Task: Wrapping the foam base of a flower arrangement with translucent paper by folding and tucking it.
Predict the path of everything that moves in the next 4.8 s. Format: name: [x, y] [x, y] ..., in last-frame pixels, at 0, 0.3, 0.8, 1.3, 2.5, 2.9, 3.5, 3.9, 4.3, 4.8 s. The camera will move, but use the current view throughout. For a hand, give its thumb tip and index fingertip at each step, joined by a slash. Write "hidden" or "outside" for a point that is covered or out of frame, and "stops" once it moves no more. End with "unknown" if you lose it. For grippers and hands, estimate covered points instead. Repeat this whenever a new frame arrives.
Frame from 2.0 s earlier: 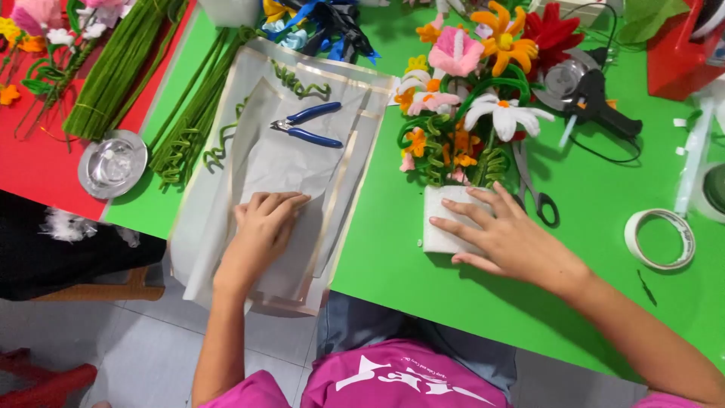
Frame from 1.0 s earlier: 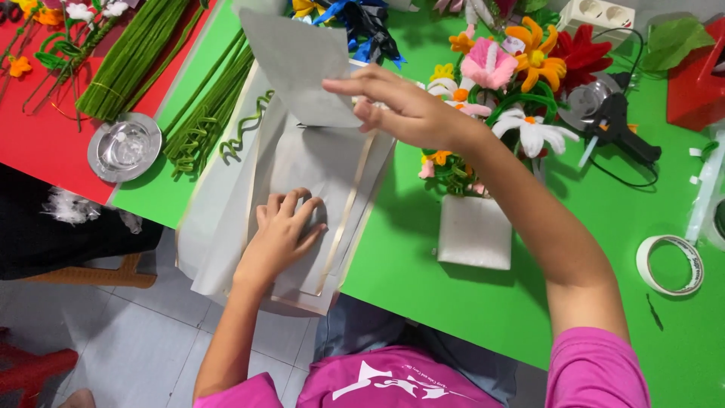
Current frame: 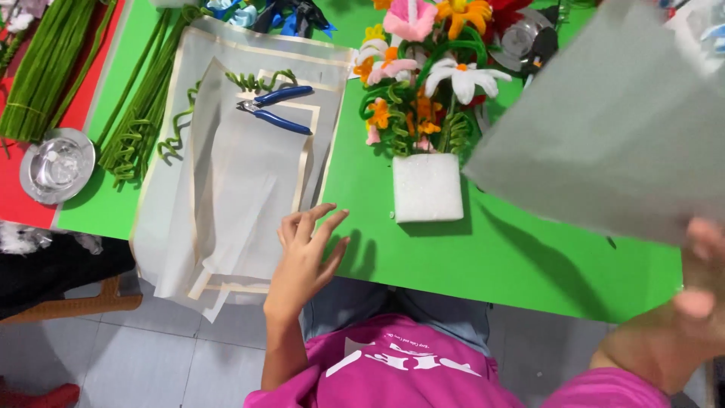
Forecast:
translucent paper strip with gold edge: [612, 142] [492, 247] [463, 262] [447, 264] [437, 253] [433, 214] [436, 178] stops
flower arrangement with white foam base: [431, 91] [431, 91] [431, 91] [431, 91] [436, 83] [442, 80] [437, 86] [436, 86] [435, 83] [438, 80]
black-handled scissors: [494, 151] [494, 151] [494, 151] [518, 154] [573, 151] stops
left hand: [346, 241]/[345, 215] [347, 244]/[347, 217] [389, 272]/[392, 250] [393, 275]/[403, 261] [390, 268]/[403, 237] [392, 222]/[404, 190] [391, 197]/[400, 166] [386, 190]/[394, 159] [330, 160]/[356, 138] [361, 169]/[366, 126]
right hand: [695, 281]/[712, 234] [440, 335]/[438, 304] [428, 332]/[403, 309] [514, 202]/[503, 171] [445, 205]/[420, 118] [456, 201]/[431, 103] [437, 213]/[425, 146] [437, 208]/[426, 151] [436, 205]/[429, 154] [447, 203]/[438, 170]

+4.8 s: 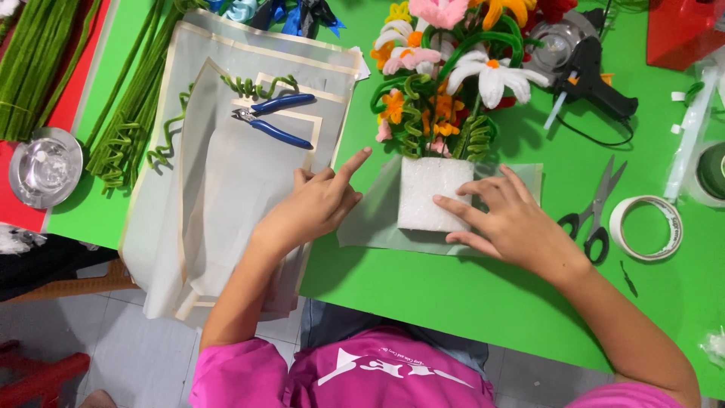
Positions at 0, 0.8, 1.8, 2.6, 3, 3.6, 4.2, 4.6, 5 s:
translucent paper strip with gold edge: [439, 209] [458, 212] [450, 211] [458, 212] stops
left hand: [356, 196]/[364, 149] [384, 209]/[401, 180] [373, 206]/[380, 168] [427, 235]/[433, 183] [412, 213]/[420, 166] [374, 206]/[387, 178] [386, 202]/[392, 182] [400, 216]/[418, 181] [402, 216]/[419, 179]

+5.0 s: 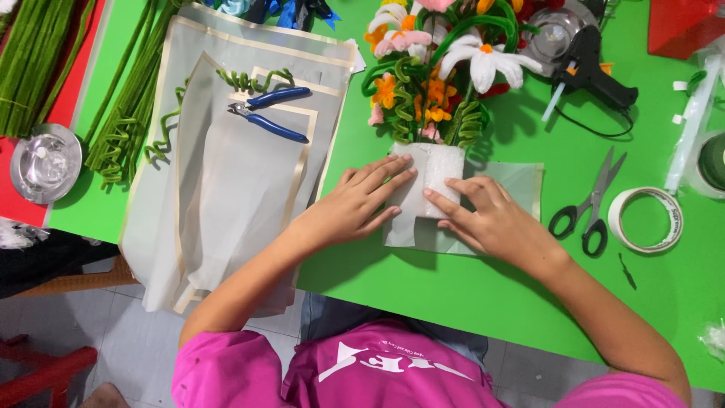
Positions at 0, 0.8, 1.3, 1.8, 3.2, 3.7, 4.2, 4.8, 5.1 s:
translucent paper strip with gold edge: [455, 207] [455, 209] [455, 210] [455, 211] [451, 213] [458, 210] [468, 208] [422, 200] [422, 200]
left hand: [398, 209]/[415, 172] [399, 208]/[416, 169] [406, 215]/[419, 167] [415, 231]/[420, 169] [383, 203]/[395, 188] [393, 198]/[413, 163] [407, 198]/[411, 165] [405, 199]/[410, 166] [405, 198]/[418, 164]
right hand: [441, 225]/[428, 194] [444, 229]/[428, 200] [445, 230]/[430, 204] [444, 230]/[430, 204] [444, 232]/[425, 210] [470, 224]/[451, 193] [535, 214]/[525, 196] [479, 178]/[452, 177] [433, 178]/[425, 183]

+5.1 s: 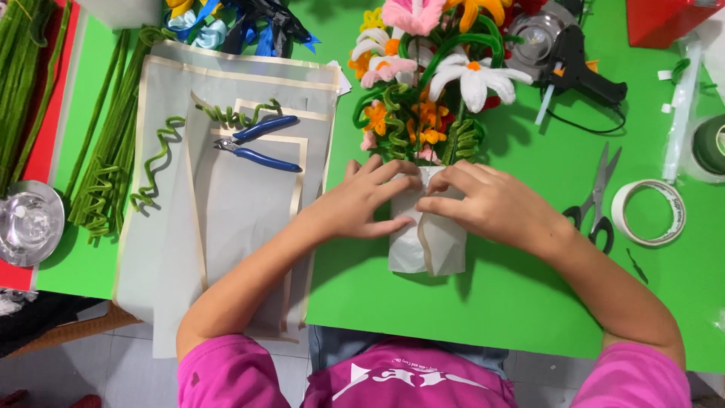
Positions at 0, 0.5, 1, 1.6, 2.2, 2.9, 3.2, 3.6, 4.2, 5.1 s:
left hand: [410, 220]/[420, 183] [410, 220]/[419, 178] [412, 222]/[407, 190] [410, 221]/[406, 192] [405, 216]/[412, 192] [405, 221]/[409, 201] [403, 222]/[407, 201] [401, 222]/[403, 199] [407, 215]/[403, 183] [413, 228]/[412, 176]
right hand: [439, 199]/[431, 205] [466, 192]/[438, 164] [445, 183]/[444, 175] [416, 172]/[416, 164] [412, 170]/[414, 167] [409, 174]/[413, 161] [440, 164]/[443, 156] [432, 248]/[420, 195] [431, 244]/[418, 196] [665, 118]/[663, 100]

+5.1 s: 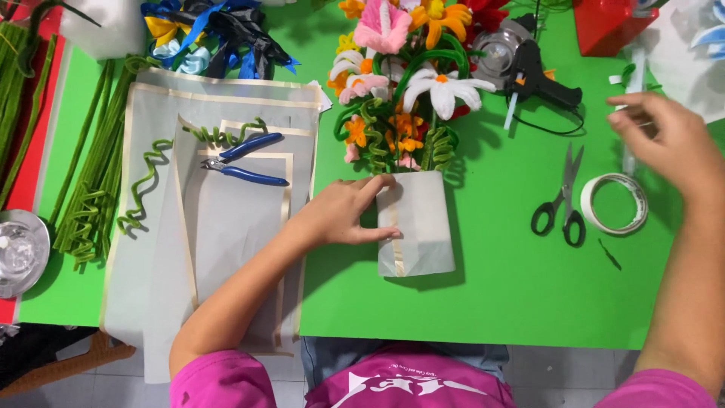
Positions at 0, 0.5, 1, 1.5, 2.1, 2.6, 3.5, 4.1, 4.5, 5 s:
right hand: [614, 121]/[611, 105] [629, 34]/[622, 23] [639, 9]/[662, 14] [637, 5]/[635, 9] outside [654, 20]/[647, 27] [620, 48]/[621, 44] [398, 194]/[398, 187] [397, 196]/[393, 194] [396, 197]/[394, 194]

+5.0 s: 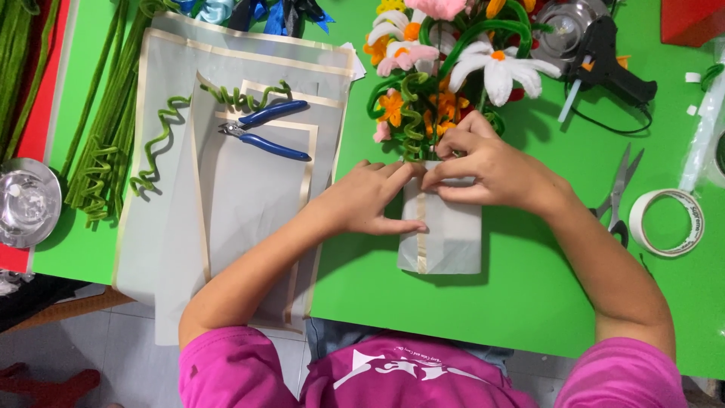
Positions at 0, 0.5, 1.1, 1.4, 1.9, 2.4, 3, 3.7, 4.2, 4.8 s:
left hand: [426, 228]/[420, 176] [426, 228]/[421, 175] [424, 228]/[421, 172] [424, 228]/[423, 171] [423, 230]/[423, 171] [420, 228]/[426, 172] [412, 197]/[424, 176] [395, 159]/[402, 154] [392, 155]/[399, 157] [384, 142]/[394, 142]
right hand: [430, 188]/[428, 183] [440, 184]/[436, 175] [438, 190]/[424, 187] [428, 193]/[412, 190] [462, 203]/[422, 179] [490, 213]/[459, 191] [672, 161]/[659, 131] outside outside outside

